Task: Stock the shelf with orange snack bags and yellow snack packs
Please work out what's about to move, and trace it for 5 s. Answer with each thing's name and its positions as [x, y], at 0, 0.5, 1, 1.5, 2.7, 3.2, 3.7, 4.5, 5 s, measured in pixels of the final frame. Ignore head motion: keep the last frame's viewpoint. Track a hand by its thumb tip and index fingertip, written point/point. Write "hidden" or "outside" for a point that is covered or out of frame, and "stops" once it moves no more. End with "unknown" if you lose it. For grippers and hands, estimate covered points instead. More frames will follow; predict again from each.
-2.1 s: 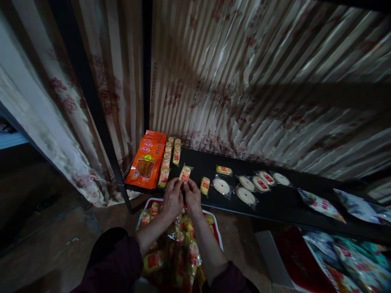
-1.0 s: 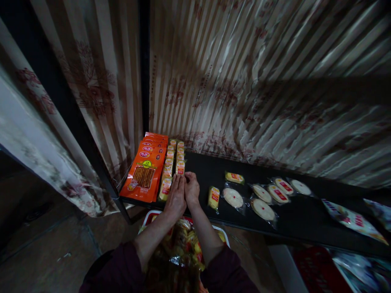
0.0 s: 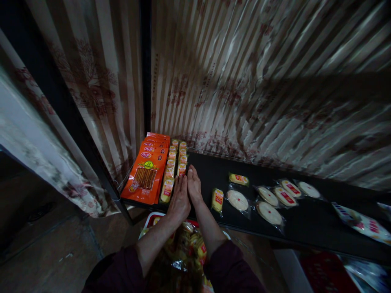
left hand: [186, 194]/[186, 177] [184, 195]/[186, 177] [184, 197]/[186, 179] [182, 199]/[187, 181] [186, 210]/[193, 190] [192, 236]/[198, 216] outside/[187, 280] [164, 253]/[169, 237] [164, 251]/[170, 236]
right hand: [191, 169]/[189, 165] [190, 167]/[185, 164] [192, 164]/[188, 162] [191, 155]/[186, 154] [197, 173]/[193, 171] [192, 209]/[188, 199] [177, 270]/[173, 250] [170, 253]/[171, 235] [170, 249]/[170, 232]

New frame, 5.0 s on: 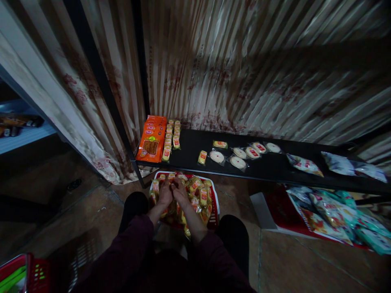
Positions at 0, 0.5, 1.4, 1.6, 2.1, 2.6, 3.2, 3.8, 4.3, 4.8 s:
yellow snack pack with red label: [172, 183] [174, 186] [189, 184] [189, 184] [191, 185] [191, 183] [184, 184] [184, 185] [183, 184] [188, 186]
left hand: [169, 187]/[172, 180] [172, 195]/[175, 185] [184, 197]/[185, 189] [184, 196]/[186, 188] [190, 194]/[187, 187] [193, 192]/[189, 189] [185, 192]/[184, 191] [182, 189]/[183, 193] [183, 191]/[184, 191] [184, 197]/[186, 191]
right hand: [173, 185]/[172, 178] [179, 190]/[177, 182] [191, 194]/[194, 184] [191, 195]/[193, 185] [192, 196]/[195, 185] [191, 198]/[193, 185] [190, 199]/[189, 187] [192, 200]/[187, 190] [188, 199]/[186, 188] [190, 196]/[188, 190]

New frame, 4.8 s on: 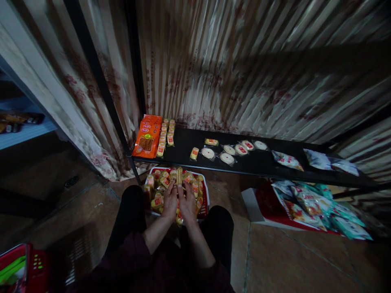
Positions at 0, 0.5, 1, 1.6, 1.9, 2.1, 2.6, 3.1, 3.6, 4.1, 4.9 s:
yellow snack pack with red label: [179, 177] [177, 178] [177, 169] [176, 151] [174, 146] [174, 143] [171, 142] stops
left hand: [176, 186]/[177, 182] [174, 189]/[176, 180] [172, 184]/[176, 176] [170, 165]/[174, 157] [171, 159]/[174, 150] stops
right hand: [180, 185]/[179, 181] [180, 185]/[180, 179] [177, 176]/[178, 171] [175, 156]/[176, 155] [174, 150]/[176, 149] [174, 147]/[175, 147] [173, 146]/[174, 144] [174, 147]/[174, 146] [173, 135]/[174, 133] [169, 133]/[167, 133] [176, 131]/[177, 131]

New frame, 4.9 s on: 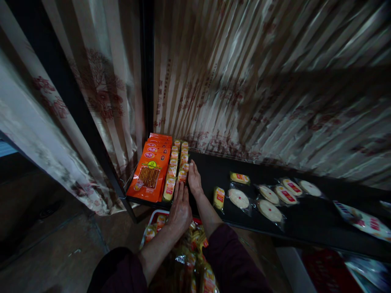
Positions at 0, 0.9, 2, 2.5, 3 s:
left hand: [185, 205]/[187, 188] [188, 198]/[191, 184] [186, 188]/[189, 175] [187, 188]/[188, 174] [188, 193]/[191, 182]

